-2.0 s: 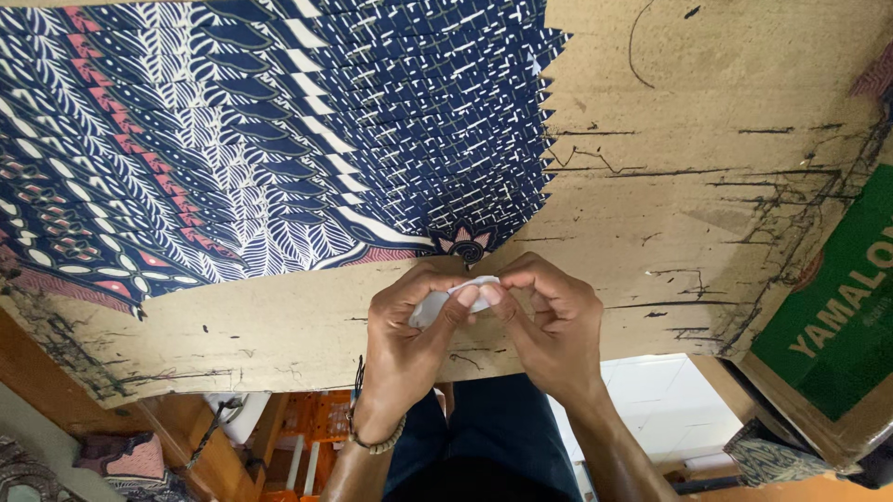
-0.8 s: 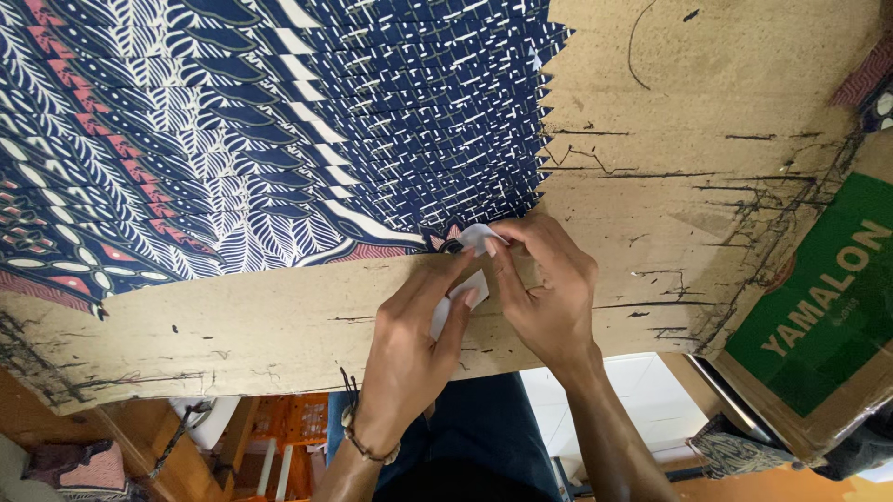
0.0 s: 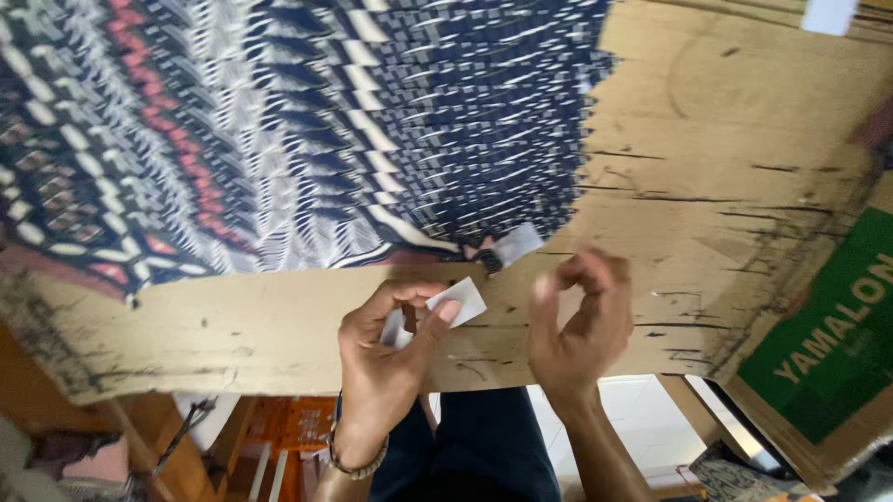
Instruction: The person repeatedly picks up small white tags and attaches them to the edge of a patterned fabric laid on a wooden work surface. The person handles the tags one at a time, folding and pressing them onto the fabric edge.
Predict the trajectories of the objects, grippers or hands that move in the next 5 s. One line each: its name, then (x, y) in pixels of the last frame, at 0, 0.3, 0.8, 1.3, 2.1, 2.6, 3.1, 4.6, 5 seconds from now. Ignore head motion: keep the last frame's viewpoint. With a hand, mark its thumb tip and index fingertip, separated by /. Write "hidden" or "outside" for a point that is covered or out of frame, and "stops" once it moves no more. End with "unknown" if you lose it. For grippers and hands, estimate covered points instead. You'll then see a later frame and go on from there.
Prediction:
bunch of small white tags: (426, 315) (319, 358) (159, 392) (144, 361) (131, 390) (111, 370) (120, 339) hidden (16, 354)
small white tag: (460, 301) (371, 320) (59, 331) (50, 295) (33, 293) (33, 293) (33, 293) (33, 293) hidden
navy batik fabric strip: hidden hidden hidden hidden outside outside outside (333, 310) (309, 266)
left hand: (452, 309)/(441, 292) (360, 324)/(358, 316) (170, 345)/(163, 337) (155, 326)/(99, 289) (143, 342)/(146, 329) (127, 317)/(136, 307) (146, 281)/(156, 275) (78, 334)/(103, 336) (27, 302)/(65, 321)
right hand: (528, 277)/(561, 244) (363, 333)/(364, 315) (103, 318)/(83, 297) (99, 284)/(73, 263) outside outside outside (537, 308)/(548, 302) (519, 255)/(536, 240)

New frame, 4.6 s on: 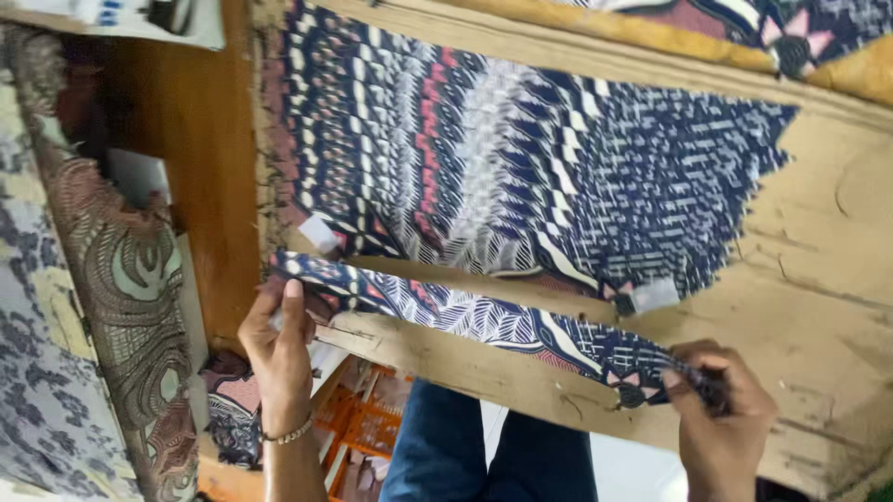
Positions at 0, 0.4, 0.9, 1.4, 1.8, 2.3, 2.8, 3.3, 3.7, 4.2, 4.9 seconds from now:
bunch of small white tags: hidden (258, 289) (355, 328) (581, 374) (590, 375) (594, 368) (591, 371) (521, 361) (403, 351) (334, 350) (344, 329)
small white tag: hidden hidden hidden hidden (624, 368) (645, 320) (633, 314) (628, 307) stops
small white tag: hidden hidden hidden hidden hidden hidden hidden hidden (439, 311) (285, 271) (289, 263)
navy batik fabric strip: (481, 321) (477, 277) (465, 270) stops
left hand: (294, 287)/(306, 293) (278, 254)/(289, 275) (332, 306)/(353, 285) (604, 368)/(603, 312) (625, 369)/(611, 324) (618, 349)/(612, 338) (611, 354)/(608, 335) (544, 350)/(535, 326) (417, 323)/(419, 322) (342, 315)/(339, 303) (355, 305)/(334, 276)
right hand: (666, 371)/(681, 368) (662, 314)/(682, 305) (619, 348)/(656, 334) (608, 386)/(647, 359) (645, 381)/(646, 369) (665, 328)/(671, 315) (652, 317)/(667, 301) (544, 385)/(564, 353) (464, 309)/(460, 298) (307, 265)/(296, 256) (319, 256)/(285, 230)

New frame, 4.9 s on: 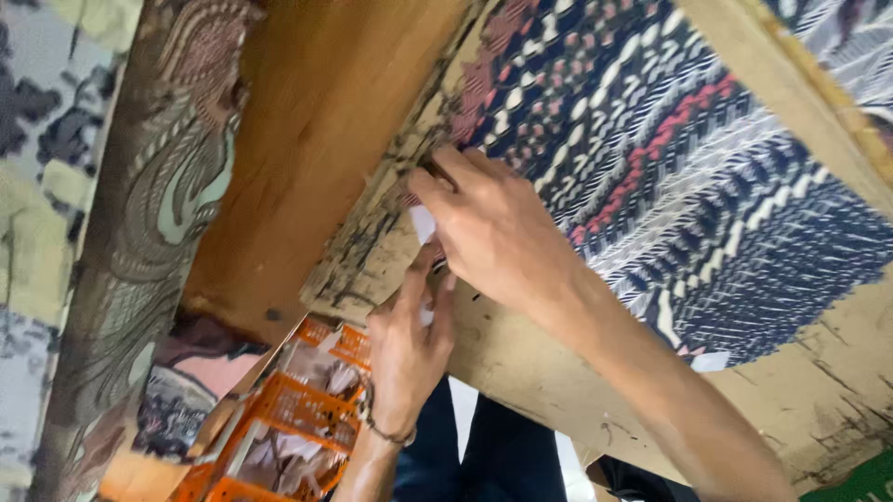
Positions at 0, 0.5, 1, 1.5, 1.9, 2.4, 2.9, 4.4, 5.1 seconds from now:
bunch of small white tags: (427, 312) (444, 347) (558, 228) hidden hidden hidden hidden (642, 424) hidden
small white tag: (423, 223) (467, 225) (467, 225) (467, 225) (467, 225) (467, 225) hidden hidden hidden
small white tag: hidden hidden hidden hidden hidden hidden hidden (659, 434) (691, 374)
navy batik fabric strip: hidden outside outside outside (800, 309) (560, 311) (566, 292) stops
left hand: (443, 286)/(429, 244) (463, 316)/(489, 319) (646, 191)/(632, 160) unknown
right hand: (443, 221)/(417, 174) outside outside outside outside (701, 396)/(709, 391) (759, 391)/(802, 398) (688, 457)/(702, 443) (706, 382)/(751, 368)

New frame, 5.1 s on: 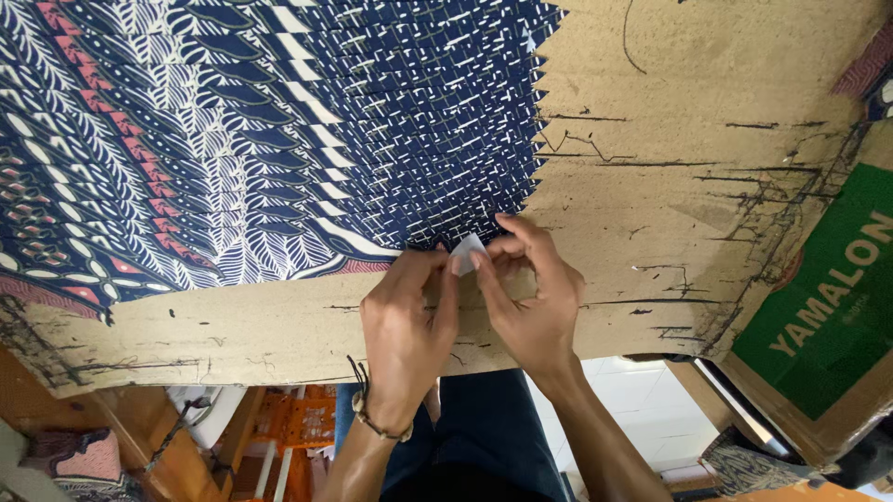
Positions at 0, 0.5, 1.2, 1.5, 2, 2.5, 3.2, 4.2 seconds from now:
bunch of small white tags: hidden hidden (302, 345) (236, 371) (198, 374) (162, 377) (156, 377) hidden
small white tag: (466, 254) (467, 249) (441, 252) stops
small white tag: hidden hidden hidden hidden hidden (176, 357) (98, 356) (33, 321)
left hand: (448, 267)/(446, 263) (452, 261)/(446, 264) (310, 336)/(299, 283) (248, 351)/(209, 294) (216, 355)/(199, 340) (160, 362)/(171, 345) (138, 364)/(146, 342) (128, 330)/(88, 312)
right hand: (478, 255)/(499, 216) (478, 249)/(501, 210) (383, 334)/(381, 295) (257, 382)/(259, 349) (206, 380)/(202, 358) (162, 359)/(155, 338) (90, 355)/(90, 355) (52, 306)/outside

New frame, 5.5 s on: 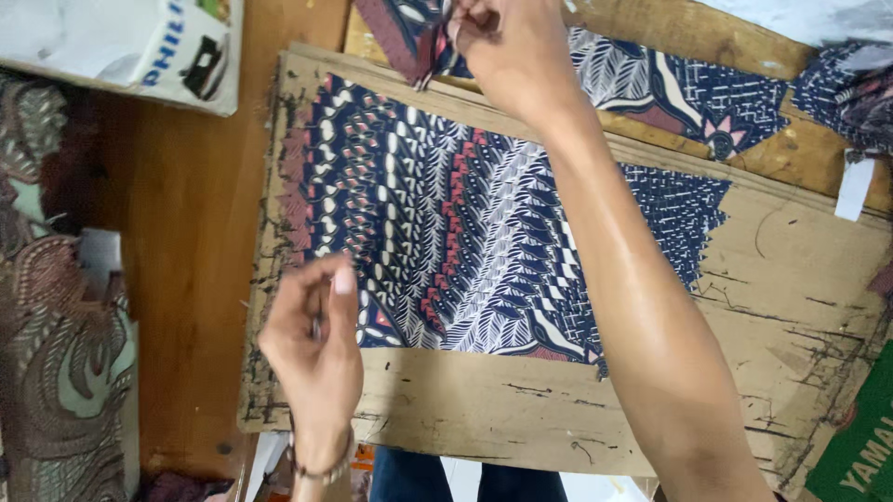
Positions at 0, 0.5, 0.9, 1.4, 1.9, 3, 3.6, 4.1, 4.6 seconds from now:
small white tag: hidden hidden hidden hidden hidden (554, 378) (591, 376) (601, 357) (601, 352)
navy batik fabric strip: (603, 72) (657, 86) (545, 236) (448, 349) (450, 336) stops
left hand: (349, 271)/(346, 260) (572, 48)/(557, 70) (323, 291)/(296, 282) (276, 348)/(277, 353) (233, 345)/(247, 345) (532, 380)/(547, 350) (588, 382)/(586, 383) (592, 368)/(589, 367) (592, 359)/(586, 361)
right hand: (452, 23)/(458, 17) (715, 117)/(619, 102) unknown

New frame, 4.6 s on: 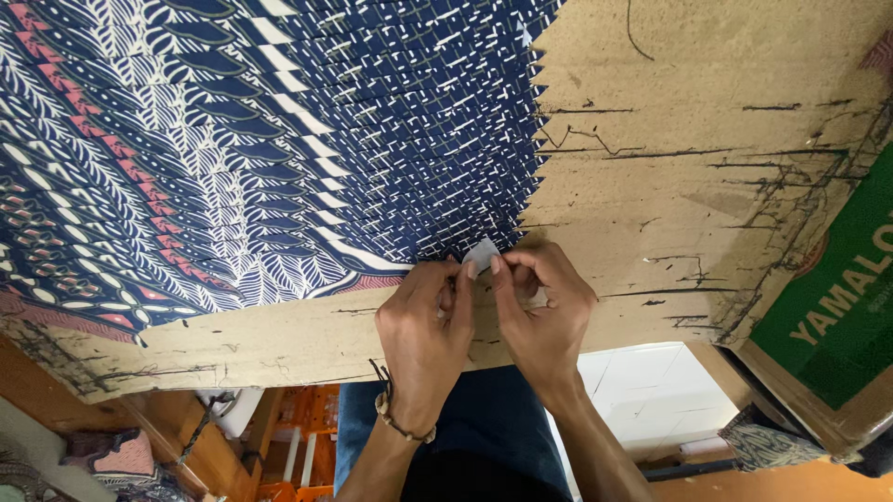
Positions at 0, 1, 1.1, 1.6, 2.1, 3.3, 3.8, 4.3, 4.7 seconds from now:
small white tag: hidden (420, 306) (409, 317) (316, 349) (223, 366) (78, 327) (89, 259) (101, 358) (100, 358)
left hand: (467, 269)/(460, 273) (366, 321)/(373, 315) (372, 329)/(379, 318) (314, 343)/(333, 354) (215, 368)/(223, 359) (78, 335)/(70, 336) (89, 351)/(79, 346) (134, 368)/(145, 350) (123, 359)/(147, 351)
right hand: (496, 260)/(501, 256) (429, 318)/(424, 306) (421, 324)/(416, 315) (331, 367)/(300, 358) (210, 397)/(207, 348) (88, 331)/(64, 313) (100, 273)/(89, 254) (100, 370)/(78, 355) (86, 370)/(65, 347)

